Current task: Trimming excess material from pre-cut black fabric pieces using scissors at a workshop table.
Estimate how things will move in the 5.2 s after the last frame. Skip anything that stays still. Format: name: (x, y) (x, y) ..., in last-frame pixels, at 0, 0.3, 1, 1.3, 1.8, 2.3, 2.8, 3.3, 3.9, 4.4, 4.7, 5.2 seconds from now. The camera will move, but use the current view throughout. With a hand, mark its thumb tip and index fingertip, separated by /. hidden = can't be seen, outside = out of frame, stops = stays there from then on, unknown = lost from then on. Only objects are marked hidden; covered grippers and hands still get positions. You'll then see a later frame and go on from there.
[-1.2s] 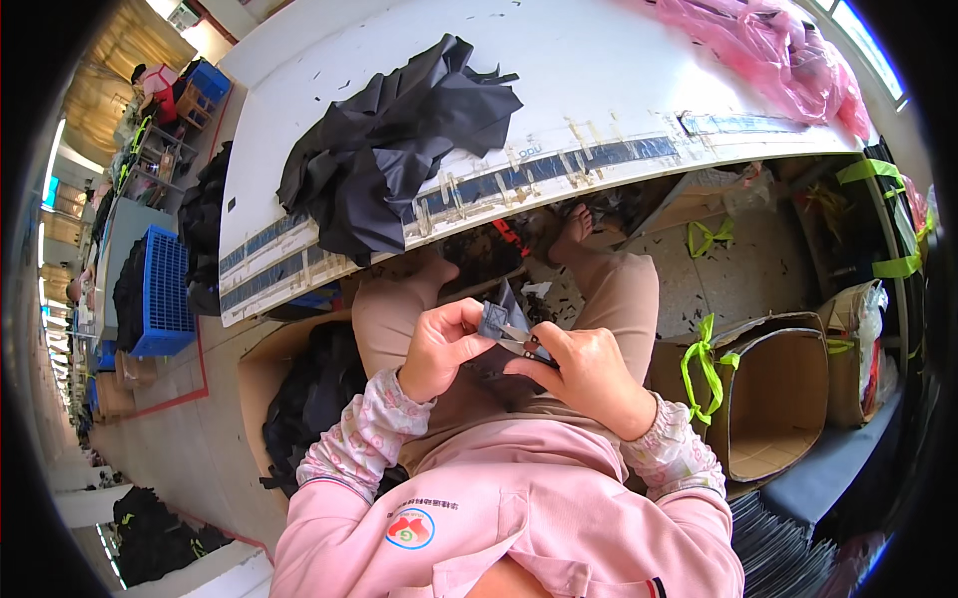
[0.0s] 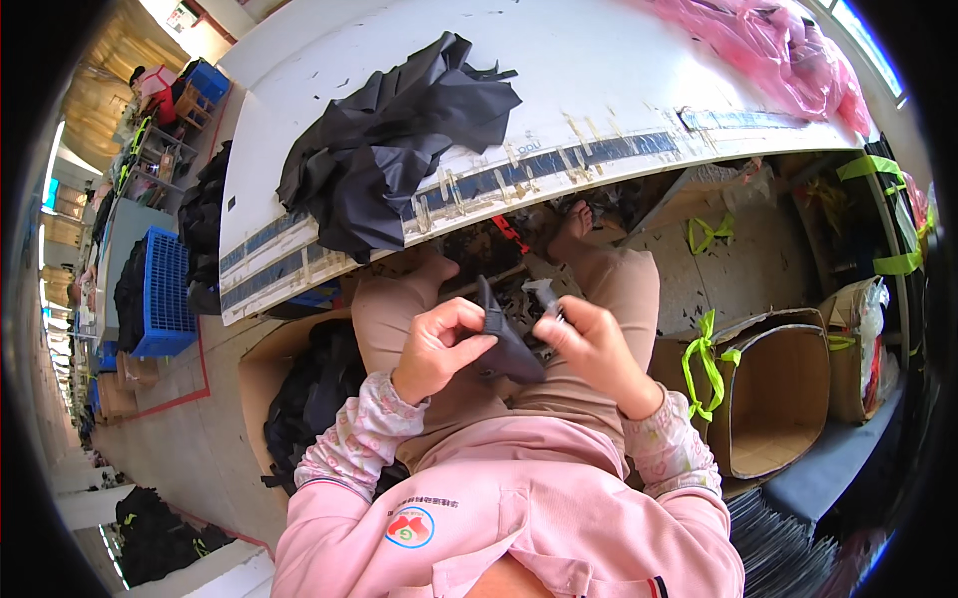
small metal scissors: (548, 302) (562, 334) (523, 341) (541, 352) (539, 292) (586, 315) (656, 242) (675, 204) (742, 247) (518, 312) (493, 279) (536, 288)
black fabric piece: (504, 341) (383, 335) hidden hidden hidden hidden hidden hidden hidden hidden hidden hidden
black fabric piece: hidden hidden hidden hidden (304, 181) (461, 294) (529, 287) (555, 248) (602, 259) (457, 306) (451, 330) (491, 255)
left hand: (485, 342)/(478, 335) (320, 369)/(316, 369) (313, 236)/(300, 221) (294, 190)/(289, 191) (154, 159)/(176, 130) (384, 203)/(424, 203) (435, 259)/(450, 258) (517, 329)/(499, 288) (505, 293)/(508, 283) (420, 311)/(455, 271) (393, 295)/(456, 277) (487, 308)/(492, 281)
right hand: (535, 327)/(558, 337) (552, 347)/(577, 342) (515, 353)/(530, 342) (533, 362)/(545, 353) (510, 297)/(520, 255) (543, 338)/(540, 269) (597, 267)/(582, 260) (628, 203)/(600, 195) (705, 230)/(680, 219) (493, 330)/(485, 239) (466, 312)/(461, 269) (521, 248)/(535, 244)

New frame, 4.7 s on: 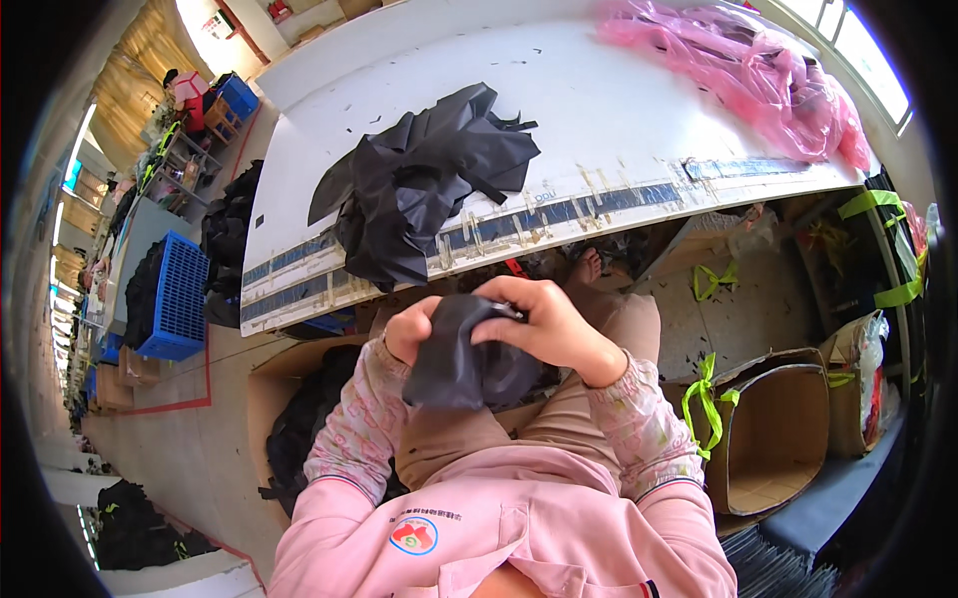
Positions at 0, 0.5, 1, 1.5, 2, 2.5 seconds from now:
small metal scissors: (509, 311) (547, 321) (587, 331) (546, 345) (547, 354) (546, 342)
black fabric piece: (467, 356) (507, 291) (517, 331) (501, 346) (500, 376) (509, 359)
left hand: (417, 320)/(474, 308) (500, 339)/(506, 315) (489, 333)/(489, 324) (494, 338)/(490, 310) (494, 342)/(502, 337) (504, 368)/(508, 352)
right hand: (482, 339)/(480, 301) (534, 285)/(547, 282) (563, 308)/(574, 282) (523, 350)/(533, 334) (517, 363)/(526, 350) (520, 351)/(532, 351)

